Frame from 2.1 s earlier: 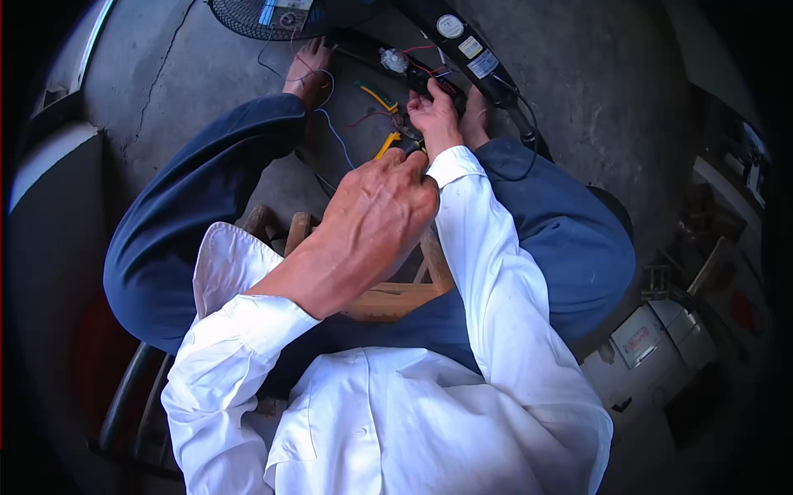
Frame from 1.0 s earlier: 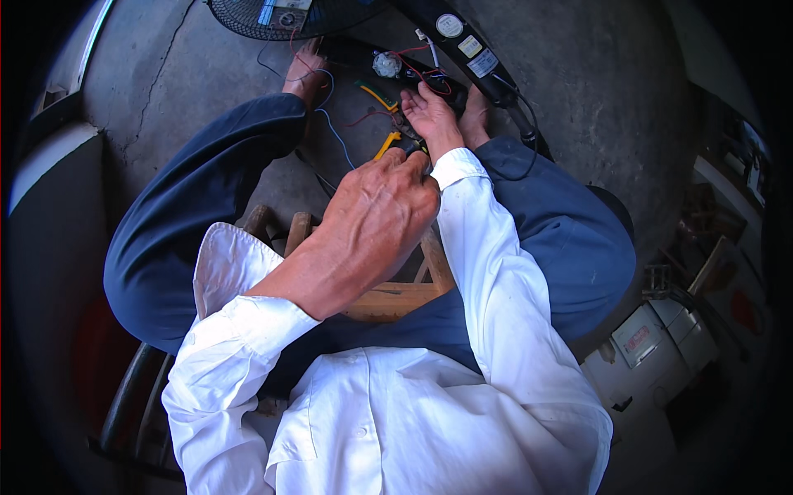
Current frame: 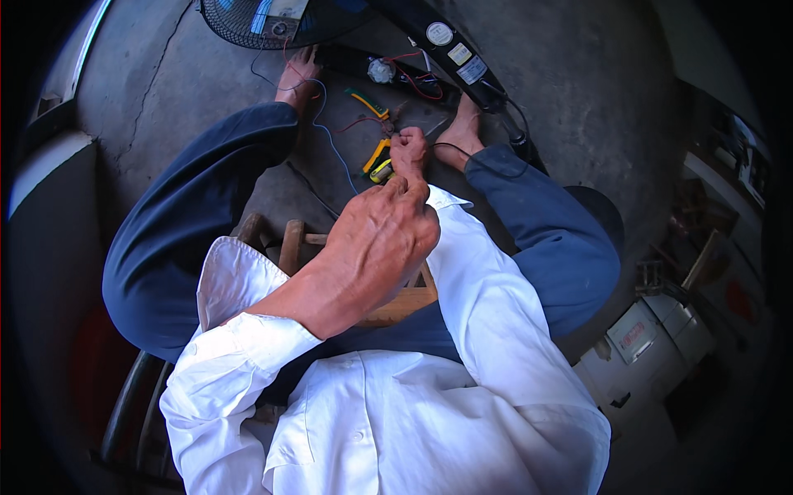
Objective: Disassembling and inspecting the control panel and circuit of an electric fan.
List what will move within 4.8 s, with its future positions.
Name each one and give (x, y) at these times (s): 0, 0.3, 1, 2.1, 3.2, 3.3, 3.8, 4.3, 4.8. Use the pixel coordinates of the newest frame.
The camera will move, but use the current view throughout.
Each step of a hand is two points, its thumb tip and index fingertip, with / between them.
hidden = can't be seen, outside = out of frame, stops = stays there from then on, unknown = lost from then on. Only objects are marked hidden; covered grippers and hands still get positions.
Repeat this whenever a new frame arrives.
small black component with red wire: (364, 120) (365, 118) (344, 131) (398, 228) (380, 205) (380, 201) (365, 199) (388, 153) (385, 132)
left hand: (402, 232)/(408, 219) (408, 233)/(409, 218) (393, 194)/(400, 182) (361, 132)/(356, 131) (365, 144)/(366, 141) (365, 143)/(363, 139) (351, 128)/(346, 123) (371, 167)/(375, 154) (391, 190)/(401, 174)
right hand: (393, 136)/(401, 132) (381, 131)/(392, 132) (340, 110)/(353, 108) (352, 161)/(357, 141) (349, 159)/(356, 152) (348, 157)/(355, 150) (387, 154)/(376, 149) (402, 128)/(397, 128) (436, 100)/(432, 102)

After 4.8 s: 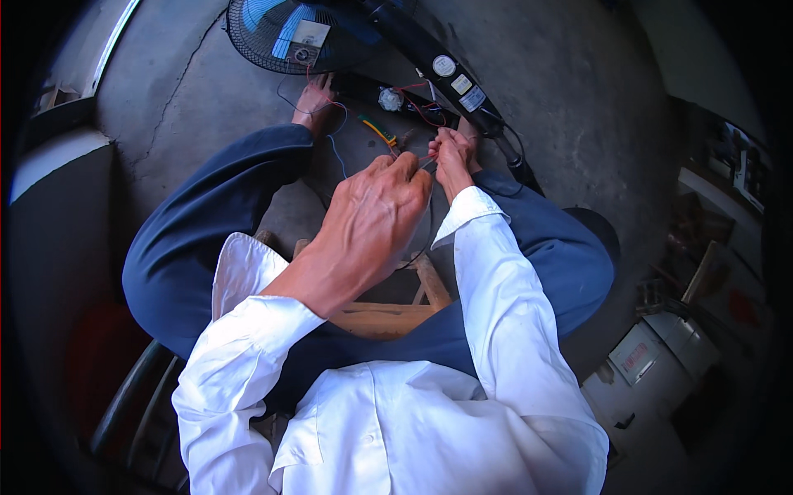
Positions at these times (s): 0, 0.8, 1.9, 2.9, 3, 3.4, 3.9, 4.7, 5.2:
small black component with red wire: (396, 150) (388, 121) stops
left hand: (403, 200)/(413, 186) (415, 218)/(416, 204) (429, 219)/(433, 201) (428, 217)/(428, 203) (425, 217)/(425, 203) (422, 221)/(422, 208) (428, 220)/(433, 201) (428, 226)/(435, 205) (427, 227)/(430, 211)
right hand: (440, 128)/(436, 129) (435, 112)/(432, 116) (437, 112)/(438, 119) (431, 119)/(427, 117) (428, 119)/(425, 117) (420, 114)/(421, 114) (432, 109)/(433, 117) (432, 112)/(431, 115) (432, 109)/(424, 114)

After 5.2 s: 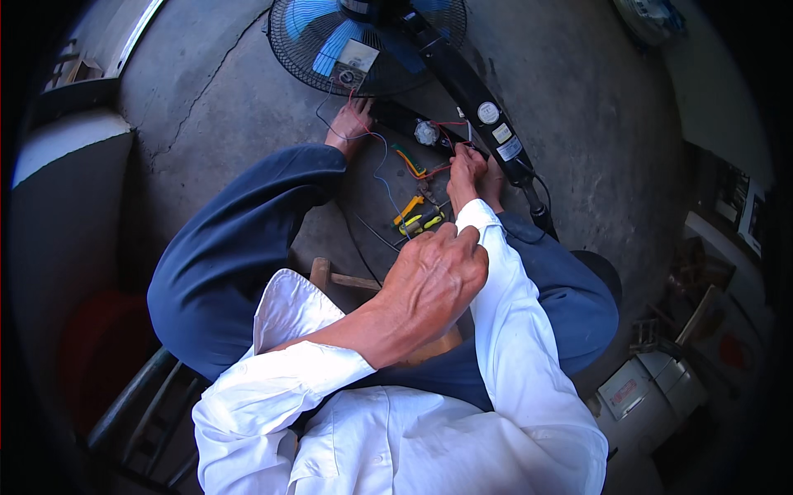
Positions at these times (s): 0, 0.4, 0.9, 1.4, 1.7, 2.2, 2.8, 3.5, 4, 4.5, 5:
right hand: (460, 144)/(452, 147) (453, 145)/(449, 147) (452, 143)/(454, 149) (459, 150)/(458, 147) (455, 160)/(455, 149) (447, 155)/(446, 156) (450, 173)/(451, 174) (448, 176)/(447, 173) (455, 177)/(463, 174) (454, 166)/(460, 166) (454, 165)/(457, 161)

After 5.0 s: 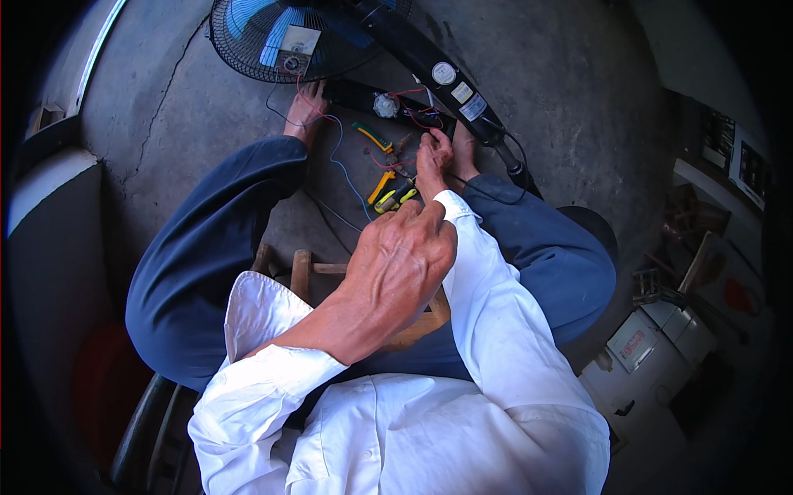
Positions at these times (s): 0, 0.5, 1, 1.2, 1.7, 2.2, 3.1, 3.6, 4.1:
right hand: (425, 135)/(428, 131) (424, 127)/(435, 117) (432, 127)/(439, 116) (433, 126)/(439, 116) (434, 126)/(440, 116) (436, 131)/(441, 122) (430, 135)/(433, 127) stops

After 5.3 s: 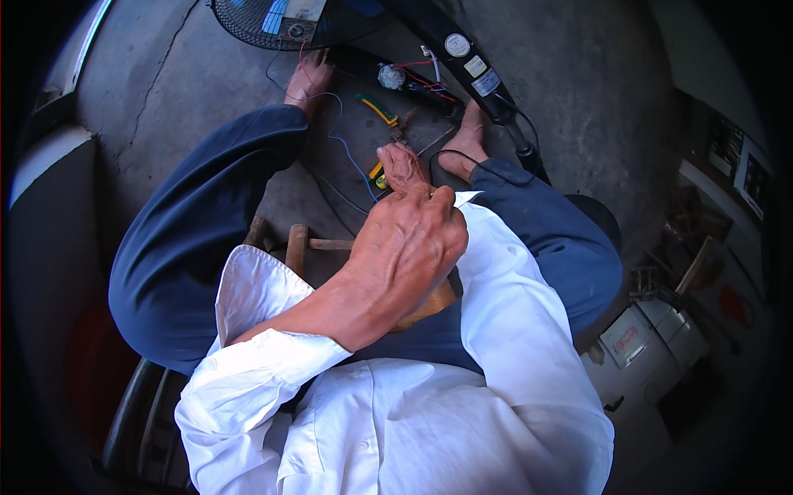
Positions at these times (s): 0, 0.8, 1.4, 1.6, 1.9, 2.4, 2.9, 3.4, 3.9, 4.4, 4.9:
yellow and black screwdriver: hidden hidden (415, 179) (418, 178) (445, 114) (440, 104) (442, 104) (439, 103) (438, 102) (436, 100) (432, 98)
left hand: (431, 237)/(433, 222) (404, 265)/(404, 259) (400, 269)/(398, 263) (401, 265)/(399, 258) (404, 262)/(404, 257) stops
right hand: (386, 148)/(389, 150) (387, 170)/(395, 184) (414, 164)/(425, 158) (420, 163)/(429, 159) (448, 121)/(451, 107) (449, 106)/(457, 97) (450, 107)/(457, 98) (451, 107)/(458, 98) (451, 107)/(458, 99) (449, 102)/(454, 92) (449, 105)/(450, 94)

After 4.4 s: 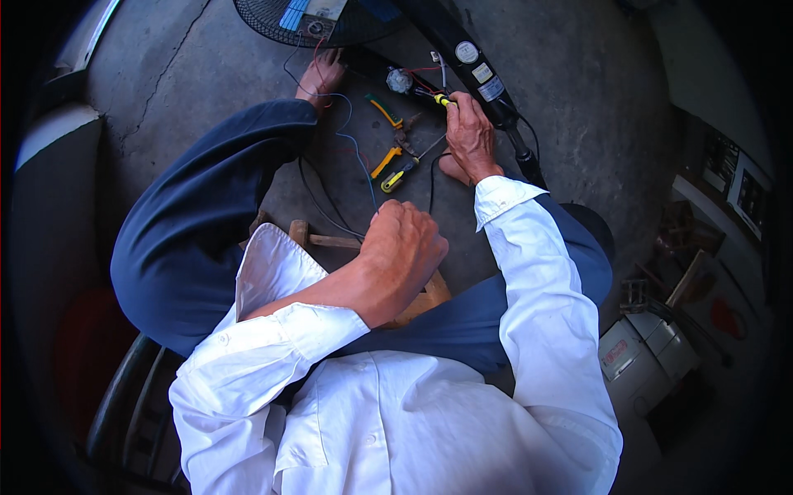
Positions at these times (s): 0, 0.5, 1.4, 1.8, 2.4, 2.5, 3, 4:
yellow and black screwdriver: (444, 100) (440, 98) (438, 99) (433, 96) (430, 99) (432, 99) (430, 121) (385, 174)
right hand: (450, 107)/(455, 98) (450, 110)/(451, 100) (445, 95)/(457, 107) (435, 100)/(449, 94) (437, 97)/(446, 108) (438, 94)/(446, 106) (423, 133)/(431, 137) (450, 116)/(435, 113)

